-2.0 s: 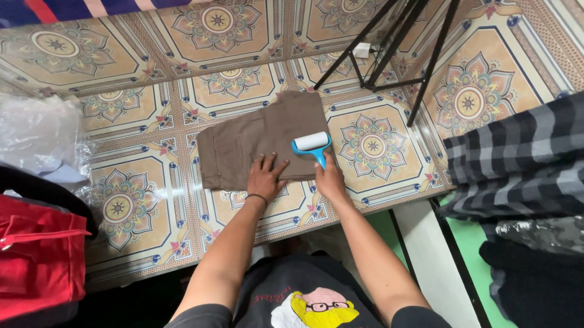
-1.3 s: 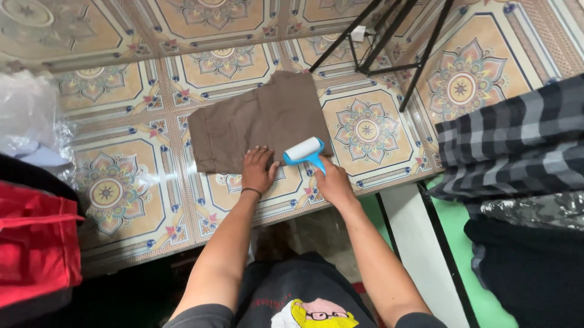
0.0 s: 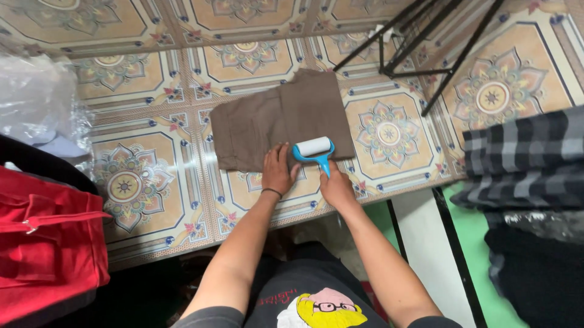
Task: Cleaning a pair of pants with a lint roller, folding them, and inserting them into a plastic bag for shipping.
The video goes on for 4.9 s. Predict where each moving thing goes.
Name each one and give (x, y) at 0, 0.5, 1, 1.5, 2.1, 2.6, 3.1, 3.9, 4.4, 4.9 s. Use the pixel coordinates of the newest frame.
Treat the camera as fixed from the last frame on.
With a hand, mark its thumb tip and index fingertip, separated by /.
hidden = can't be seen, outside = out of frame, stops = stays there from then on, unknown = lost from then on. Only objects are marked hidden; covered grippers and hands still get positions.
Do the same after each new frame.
blue lint roller: (315, 151) (319, 163) (344, 155) (345, 158) (331, 109) (321, 86) (302, 98) (391, 116) (419, 131) (416, 133)
left hand: (299, 165)/(287, 143) (298, 172)/(299, 153) (300, 171)/(298, 153) (297, 167)/(296, 158) (297, 169)/(294, 161) (297, 148)/(289, 153) (303, 141)/(292, 141) (346, 151)/(346, 140) (368, 156)/(367, 140) (315, 139)/(297, 123)
right hand: (324, 173)/(327, 164) (325, 185)/(330, 174) (345, 177)/(352, 168) (348, 177)/(354, 168) (336, 127)/(341, 118) (327, 100)/(330, 93) (321, 113)/(314, 103) (383, 136)/(393, 127) (393, 148)/(423, 140) (329, 124)/(334, 118)

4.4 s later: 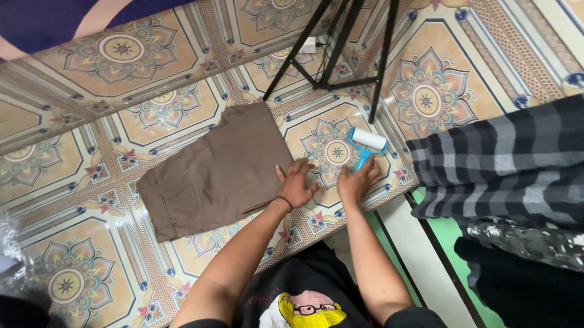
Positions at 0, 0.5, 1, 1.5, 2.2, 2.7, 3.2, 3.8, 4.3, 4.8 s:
brown pants: (217, 173) (221, 172) (177, 172) (181, 181) (233, 169) (242, 155) (246, 156) (248, 153) (247, 150) (246, 144)
left hand: (318, 186)/(315, 168) (258, 183)/(237, 169) (150, 171)/(179, 162) (165, 208)/(153, 204) (217, 187)/(208, 196) (215, 182)/(195, 177) (249, 199)/(246, 165) (245, 189)/(253, 167) (240, 189)/(251, 166) (263, 184)/(255, 161)
right hand: (344, 169)/(372, 156) (275, 156)/(281, 147) (181, 188)/(179, 173) (201, 191)/(218, 174) (268, 152)/(294, 137) (279, 143)/(292, 120) (278, 158)/(298, 147) (290, 151)/(298, 150) (290, 163)/(306, 146) (264, 155)/(269, 135)

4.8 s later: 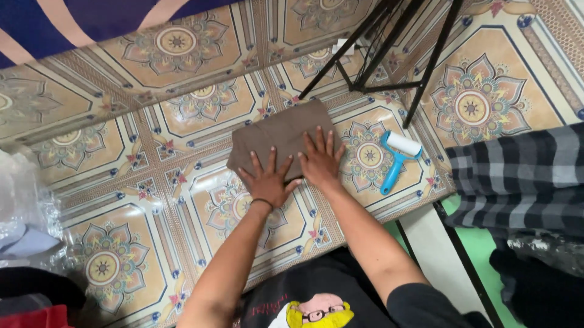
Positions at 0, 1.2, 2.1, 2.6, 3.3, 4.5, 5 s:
blue lint roller: (400, 153) (337, 147) (316, 136) (298, 149) (287, 162) (282, 166) (376, 136)
left hand: (297, 182)/(291, 159) (306, 161)/(300, 142) (300, 168)/(277, 140) (249, 159)/(239, 157) (233, 157)/(241, 159) (247, 161)/(233, 158) (286, 160)/(281, 144)
right hand: (300, 154)/(306, 135) (347, 174)/(353, 155) (321, 160)/(328, 143) (308, 168)/(310, 155) (289, 182)/(294, 171) (294, 192)/(297, 177) (361, 162)/(385, 148)

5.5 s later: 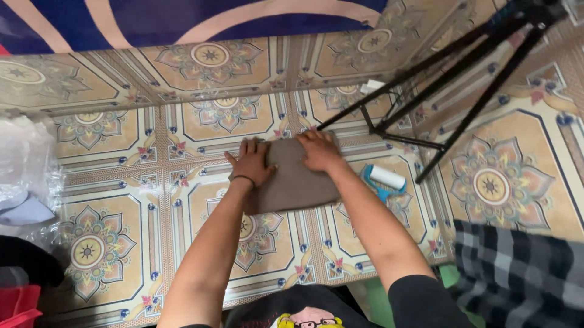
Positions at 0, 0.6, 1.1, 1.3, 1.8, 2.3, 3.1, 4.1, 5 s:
brown pants: (292, 173) (274, 202) (260, 156) (263, 178) (259, 181) (261, 179) stops
blue lint roller: (384, 184) (384, 184) (384, 184) (384, 184) (384, 184) (384, 184) (310, 182) (255, 163) (227, 191)
left hand: (276, 167)/(269, 145) (247, 188)/(249, 179) (243, 191)/(243, 183) (249, 210)/(250, 205) (251, 187)/(236, 182) (301, 224)/(307, 198) (277, 190)/(265, 172) (256, 199)/(245, 186) (224, 205)/(219, 201)
right hand: (299, 159)/(296, 136) (287, 183)/(282, 166) (290, 184)/(285, 176) (293, 209)/(287, 195) (283, 184)/(298, 161) (326, 193)/(341, 181) (317, 208)/(321, 187) (263, 185)/(267, 172) (245, 195)/(242, 187)

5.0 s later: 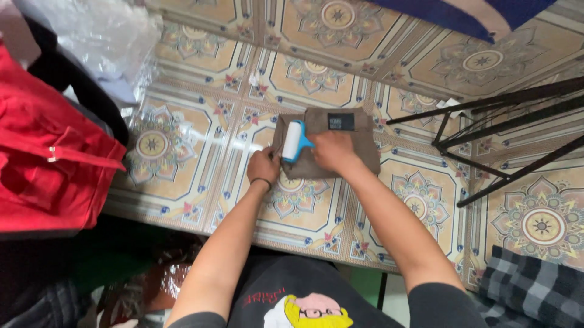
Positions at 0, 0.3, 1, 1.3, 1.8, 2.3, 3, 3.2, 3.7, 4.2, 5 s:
blue lint roller: (297, 141) (291, 135) (291, 140) (287, 155) (351, 163) (401, 185) (449, 247) (457, 253) (457, 253) hidden hidden
left hand: (280, 156)/(275, 152) (271, 153)/(269, 149) (256, 144)/(264, 151) (250, 140)/(260, 146) (323, 174)/(321, 165) (365, 196)/(368, 187) (405, 243)/(412, 239) (391, 232)/(399, 226) (307, 166)/(307, 151) (222, 107)/(221, 100) (156, 55)/(150, 53)
right hand: (313, 151)/(311, 144) (303, 139)/(306, 131) (307, 142)/(302, 135) (302, 158)/(298, 149) (372, 176)/(367, 163) (403, 207)/(409, 195) (416, 243)/(433, 249) (407, 232)/(435, 236) (325, 150)/(331, 131) (255, 122)/(255, 96) (232, 102)/(233, 88)

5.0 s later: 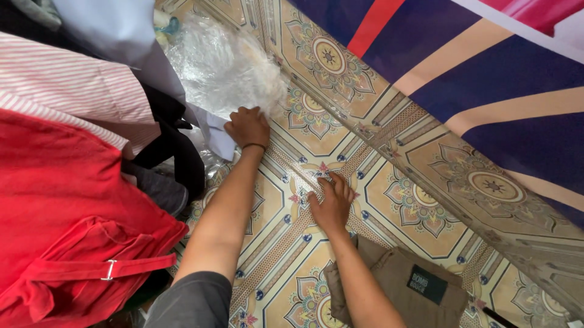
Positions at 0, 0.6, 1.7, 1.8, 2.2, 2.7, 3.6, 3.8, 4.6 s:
clear plastic bag: (233, 87) (312, 192) (342, 180) (348, 181) (341, 188) (335, 185) (336, 206) (331, 198) (334, 201)
clear plastic bag: hidden hidden (297, 101) (301, 130) hidden hidden (320, 99) hidden hidden
left hand: (263, 115)/(259, 111) (339, 230)/(336, 215) (324, 168)/(327, 156) (333, 190)/(339, 179) (318, 230)/(325, 229) (321, 212)/(326, 195) (313, 151)/(319, 144) (333, 211)/(339, 206) (310, 165)/(307, 161)
right hand: (311, 195)/(319, 181) (366, 214)/(373, 200) (375, 193)/(374, 190) (378, 192)/(371, 188) (416, 196)/(386, 184) (414, 180)/(402, 179) (368, 210)/(390, 198) (367, 210)/(379, 198) (379, 204)/(390, 194)

